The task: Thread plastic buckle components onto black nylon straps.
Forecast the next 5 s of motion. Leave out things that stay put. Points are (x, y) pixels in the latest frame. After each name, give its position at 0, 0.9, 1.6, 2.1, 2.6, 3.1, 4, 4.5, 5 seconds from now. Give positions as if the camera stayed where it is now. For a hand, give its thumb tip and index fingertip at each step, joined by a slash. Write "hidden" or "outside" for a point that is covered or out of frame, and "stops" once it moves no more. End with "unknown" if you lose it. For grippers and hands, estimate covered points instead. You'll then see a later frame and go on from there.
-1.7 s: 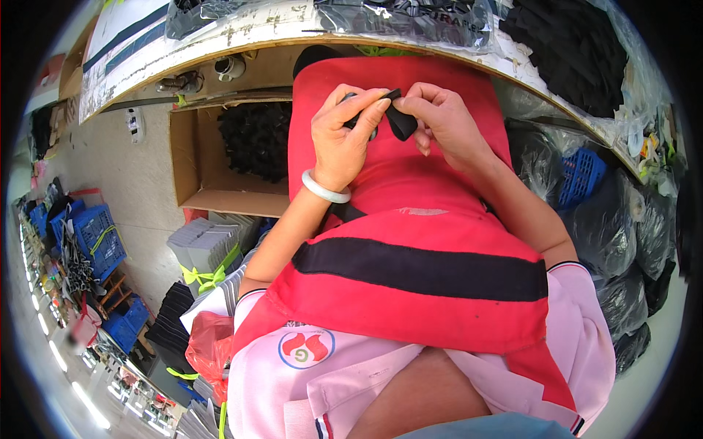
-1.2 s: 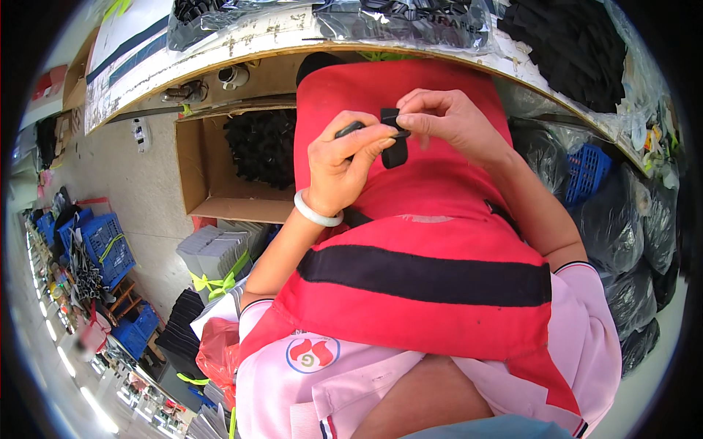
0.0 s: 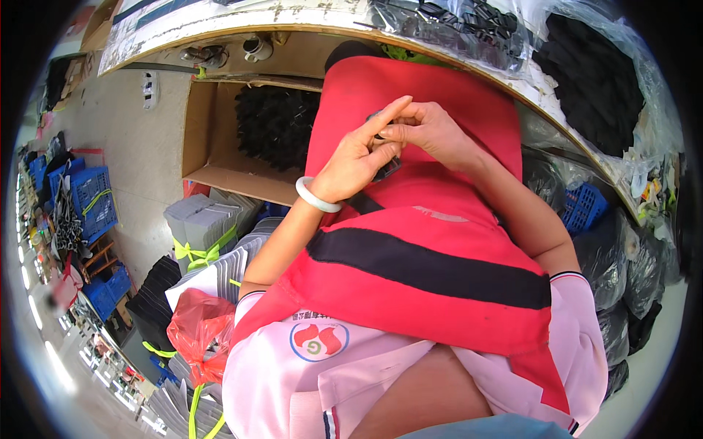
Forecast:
black plastic buckle: (381, 139) (429, 117) (457, 90) (446, 91) (436, 92) (437, 98) (436, 138) hidden hidden
black nylon strap: hidden hidden (471, 141) (475, 131) (448, 107) (445, 114) (431, 132) hidden hidden
handful of black plastic buckles: (386, 168) (404, 136) (420, 97) (411, 111) (410, 123) (401, 113) (385, 140) (378, 146) (372, 150)
left hand: (400, 150)/(403, 101) (428, 117)/(430, 119) (447, 101)/(451, 97) (438, 105)/(439, 96) (427, 96)/(433, 97) (433, 106)/(436, 92) (423, 145)/(431, 133) (312, 118)/(324, 120) (386, 106)/(408, 124)
right hand: (385, 125)/(378, 128) (576, 70)/(572, 53) (473, 110)/(467, 116) (467, 93)/(455, 98) (462, 108)/(458, 97) (451, 105)/(450, 109) (445, 112)/(444, 111) (386, 144)/(381, 128) (414, 130)/(413, 140)

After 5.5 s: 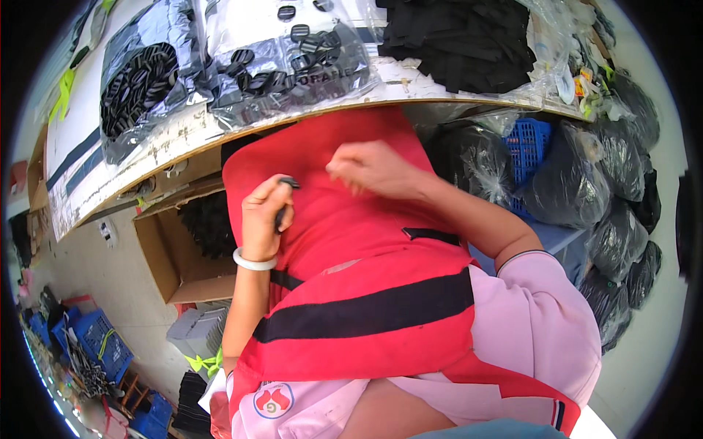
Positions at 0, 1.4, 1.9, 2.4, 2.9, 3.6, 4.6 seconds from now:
black plastic buckle: (289, 183) (305, 160) (306, 164) (305, 162) (300, 167) (315, 210) (310, 216)
black nylon strap: hidden (345, 194) (339, 192) (314, 172) (313, 178) (307, 198) (305, 208)
handful of black plastic buckles: (279, 218) (282, 192) (293, 199) (295, 200) (282, 197) (293, 238) (291, 242)
left hand: (281, 188)/(289, 182) (305, 176)/(306, 169) (306, 180)/(303, 168) (292, 167)/(302, 163) (298, 176)/(295, 167) (302, 216)/(305, 208) (300, 222)/(302, 214)
right hand: (338, 164)/(343, 170) (321, 167)/(323, 184) (316, 154)/(315, 170) (313, 167)/(307, 161) (313, 170)/(318, 171) (312, 173)/(311, 172) (303, 188)/(299, 185)

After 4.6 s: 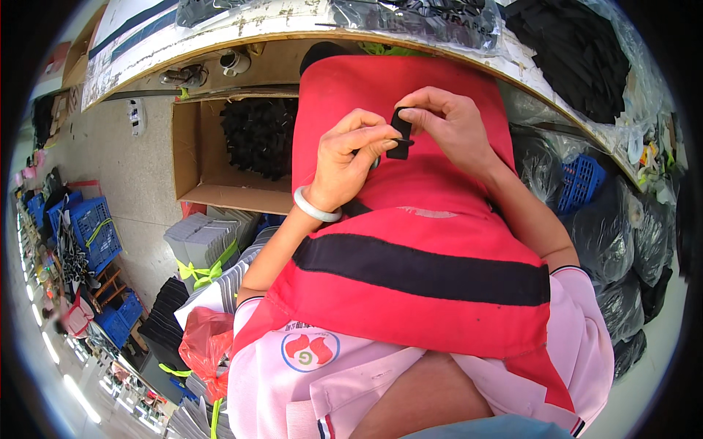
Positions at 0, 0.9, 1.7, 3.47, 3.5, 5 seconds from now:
black plastic buckle: hidden (385, 131) (406, 110) (409, 79) (408, 83) (402, 85)
black nylon strap: hidden hidden hidden (438, 132) (437, 134) (404, 101)
handful of black plastic buckles: (371, 160) (354, 137) (385, 134) (375, 98) (374, 102) (360, 106)
left hand: (390, 143)/(397, 135) (365, 106)/(385, 111) (406, 111)/(411, 107) (404, 93)/(408, 90) (403, 94)/(406, 89) (393, 96)/(397, 85)
right hand: (406, 112)/(400, 108) (394, 122)/(393, 125) (542, 53)/(542, 20) (422, 95)/(426, 108) (419, 94)/(423, 108) (418, 86)/(412, 91)

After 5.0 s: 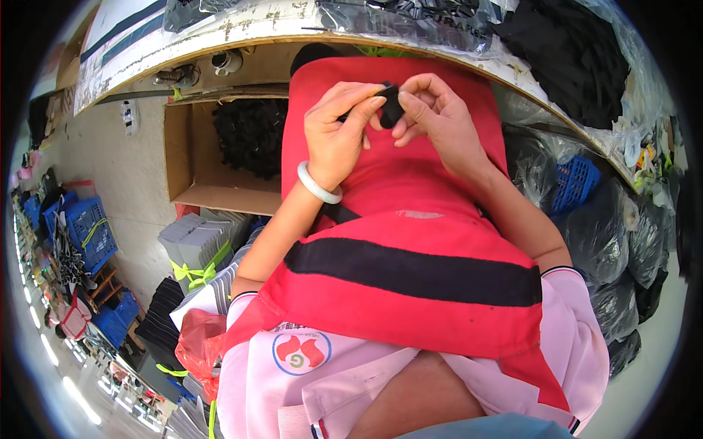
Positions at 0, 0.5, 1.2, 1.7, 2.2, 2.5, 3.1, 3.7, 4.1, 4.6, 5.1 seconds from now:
black plastic buckle: (388, 92) (391, 135) hidden hidden hidden hidden hidden hidden hidden hidden hidden
black nylon strap: (390, 109) (387, 126) hidden hidden hidden hidden hidden hidden hidden hidden hidden
black plastic buckle: hidden hidden hidden (360, 121) (365, 101) (378, 97) (364, 92) (373, 93) stops
black nylon strap: hidden hidden (504, 36) (482, 20) (581, 21) (400, 127) (391, 111) (404, 145) (397, 138) (380, 100) (379, 107)
handful of black plastic buckles: (345, 115) (279, 144) (225, 174) hidden hidden hidden hidden hidden hidden hidden hidden
left hand: (379, 103)/(382, 92) (375, 139)/(383, 129) (218, 156)/(221, 143) (359, 125)/(363, 116) (351, 99)/(359, 95) (362, 95)/(373, 91) (365, 103)/(379, 104) (372, 110)/(377, 107) (369, 106)/(373, 93) (362, 96)/(374, 99) (366, 103)/(368, 91)
right hand: (404, 94)/(398, 97) (401, 107)/(397, 106) (501, 42)/(498, 28) (492, 20)/(489, 13) (576, 13)/(564, 1) (405, 115)/(400, 116) (398, 97)/(388, 108) (391, 102)/(384, 119) (393, 91)/(389, 104) (389, 99)/(385, 90) (386, 103)/(390, 108)

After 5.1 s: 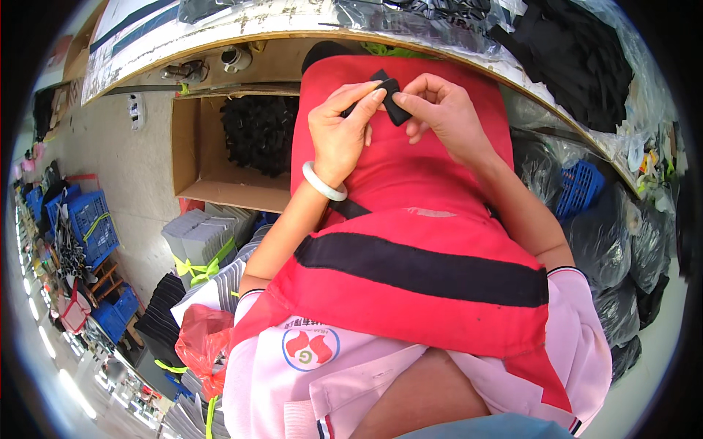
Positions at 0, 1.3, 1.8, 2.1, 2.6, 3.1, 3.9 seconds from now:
black plastic buckle: (386, 90) (399, 138) (401, 148) (402, 152) (383, 147) hidden hidden
black nylon strap: (393, 102) (396, 110) (397, 119) (399, 124) (380, 124) hidden hidden
black plastic buckle: hidden hidden hidden hidden hidden (275, 131) (367, 87)
black nylon strap: hidden hidden hidden hidden hidden (517, 41) (396, 122)
left hand: (381, 98)/(383, 87) (382, 141)/(396, 134) (377, 150)/(397, 144) (382, 155)/(398, 148) (359, 148)/(373, 141) (277, 130)/(281, 115) (368, 89)/(371, 82)
right hand: (401, 98)/(404, 104) (410, 90)/(405, 95) (407, 90)/(403, 94) (406, 102)/(407, 104) (384, 111)/(391, 107) (510, 40)/(515, 33) (385, 86)/(380, 86)

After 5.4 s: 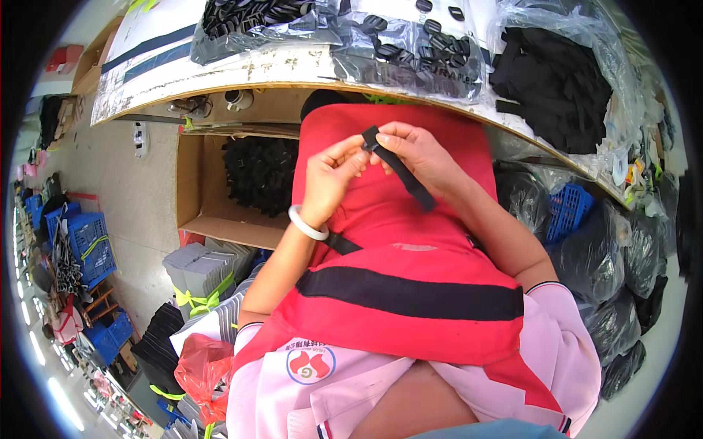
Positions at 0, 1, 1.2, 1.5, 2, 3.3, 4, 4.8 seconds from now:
black plastic buckle: (369, 144) (382, 163) (382, 165) (384, 172) (307, 206) hidden hidden hidden
black nylon strap: (399, 168) (377, 168) (376, 170) (380, 174) (317, 190) hidden hidden hidden
handful of black plastic buckles: hidden hidden hidden hidden hidden (433, 25) (445, 27) (386, 164)
left hand: (361, 153)/(368, 144) (371, 169)/(377, 156) (372, 171)/(377, 159) (373, 179)/(379, 168) (305, 211)/(307, 190) (434, 15)/outside (463, 22)/(454, 19) (390, 119)/(413, 139)
right hand: (381, 135)/(370, 139) (387, 152)/(383, 152) (387, 155)/(389, 151) (389, 158)/(389, 158) (358, 175)/(354, 156) (372, 168)/(370, 166) (377, 160)/(372, 158) (409, 154)/(410, 147)

